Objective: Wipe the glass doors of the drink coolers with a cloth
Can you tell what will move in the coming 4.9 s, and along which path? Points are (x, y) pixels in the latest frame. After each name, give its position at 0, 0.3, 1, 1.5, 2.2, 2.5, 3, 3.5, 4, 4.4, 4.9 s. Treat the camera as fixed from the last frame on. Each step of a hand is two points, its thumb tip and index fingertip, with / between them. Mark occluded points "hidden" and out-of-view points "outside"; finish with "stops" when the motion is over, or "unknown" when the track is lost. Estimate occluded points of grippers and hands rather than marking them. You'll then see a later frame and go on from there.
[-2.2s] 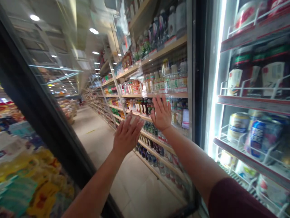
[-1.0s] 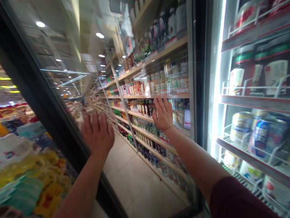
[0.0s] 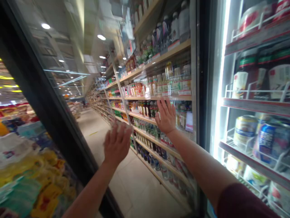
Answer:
small pale wiping cloth: (121, 128) (112, 120) (134, 140) (132, 141) (90, 118) (124, 127) (125, 126) (110, 116) (112, 116) (126, 117) (115, 104)
left hand: (128, 138)/(130, 128) (124, 131)/(125, 120) (136, 145)/(142, 136) (136, 146)/(143, 139) (114, 130)/(107, 118) (132, 137)/(135, 128) (132, 137)/(136, 128) (125, 130)/(125, 119) (128, 130)/(127, 119) (135, 130)/(137, 119) (131, 119)/(128, 105)

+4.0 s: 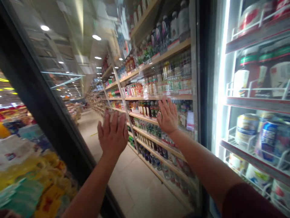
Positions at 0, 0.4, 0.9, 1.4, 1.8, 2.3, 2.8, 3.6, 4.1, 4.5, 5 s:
small pale wiping cloth: (114, 116) (127, 117) (116, 105) (111, 105) (123, 115) (123, 124) (126, 130) (135, 147) (134, 144) (117, 130) (122, 127)
left hand: (130, 131)/(128, 119) (137, 131)/(139, 119) (132, 119)/(130, 106) (131, 117)/(127, 104) (135, 126)/(135, 115) (135, 134)/(135, 124) (136, 139)/(136, 129) (138, 151)/(141, 143) (137, 147)/(139, 139) (132, 137)/(128, 127) (134, 133)/(130, 123)

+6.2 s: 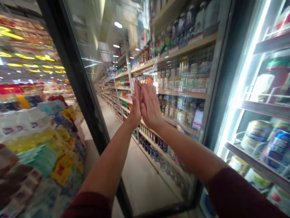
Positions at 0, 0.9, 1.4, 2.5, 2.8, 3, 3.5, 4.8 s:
small pale wiping cloth: (141, 91) (153, 102) (156, 93) (169, 74) (156, 76) (165, 74) (180, 101) (167, 127)
left hand: (133, 98)/(136, 81) (130, 120)/(123, 106) (130, 121)/(123, 107) (130, 119)/(123, 105) (130, 119)/(122, 105) (130, 119)/(122, 105) (130, 120)/(123, 106) (129, 122)/(121, 108)
right hand: (144, 104)/(144, 88) (152, 114)/(149, 100) (153, 109)/(151, 95) (160, 89)/(164, 74) (151, 95)/(145, 81) (159, 91)/(158, 75) (176, 113)/(176, 100) (161, 134)/(162, 124)

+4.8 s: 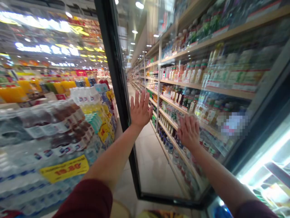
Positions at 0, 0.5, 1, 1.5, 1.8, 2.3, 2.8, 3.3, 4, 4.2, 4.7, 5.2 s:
small pale wiping cloth: (188, 121) (190, 118) (182, 107) (187, 96) (176, 118) (183, 130) (187, 119) (181, 122) (221, 104) (197, 130) (192, 128) (193, 130)
left hand: (153, 107)/(148, 94) (153, 107)/(149, 94) (153, 109)/(149, 96) (153, 109)/(149, 95) (153, 109)/(150, 95) (156, 109)/(148, 93) (157, 110)/(148, 94) (156, 109)/(147, 95) (153, 132)/(147, 120) (153, 136)/(146, 125) stops
right hand: (180, 126)/(184, 116) (181, 124)/(184, 113) (172, 117)/(175, 105) (174, 109)/(178, 95) (169, 124)/(169, 113) (175, 134)/(177, 123) (178, 126)/(182, 114) (173, 129)/(172, 118) (204, 115)/(214, 103) (188, 136)/(190, 125) (182, 135)/(184, 125) (184, 136)/(186, 126)

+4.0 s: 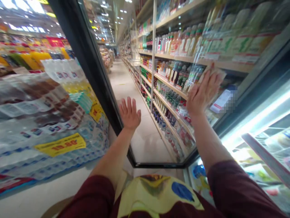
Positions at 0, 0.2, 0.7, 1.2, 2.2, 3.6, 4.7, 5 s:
small pale wiping cloth: (214, 76) (186, 106) (181, 104) (181, 105) (179, 99) (163, 103) (214, 102) (200, 117)
left hand: (140, 108)/(134, 97) (141, 113)/(134, 102) stops
right hand: (195, 89)/(207, 75) (177, 112)/(179, 102) (171, 111)/(173, 101) (173, 112)/(175, 102) (168, 110)/(171, 98) (156, 111)/(155, 101) (199, 106)/(212, 96) (191, 118)/(202, 111)

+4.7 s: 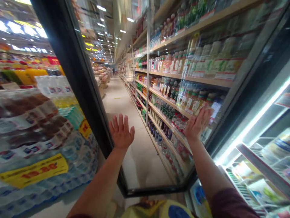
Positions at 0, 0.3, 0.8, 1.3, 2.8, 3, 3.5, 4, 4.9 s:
small pale wiping cloth: (205, 114) (195, 130) (203, 131) (168, 125) (154, 126) (163, 104) (161, 101) (174, 95) (176, 112)
right hand: (192, 119)/(203, 109) (186, 132)/(196, 124) (194, 129)/(206, 122) (158, 132)/(159, 123) (150, 134)/(147, 126) (154, 117)/(157, 105) (152, 114)/(154, 101) (162, 108)/(168, 95) (166, 123)/(168, 112)

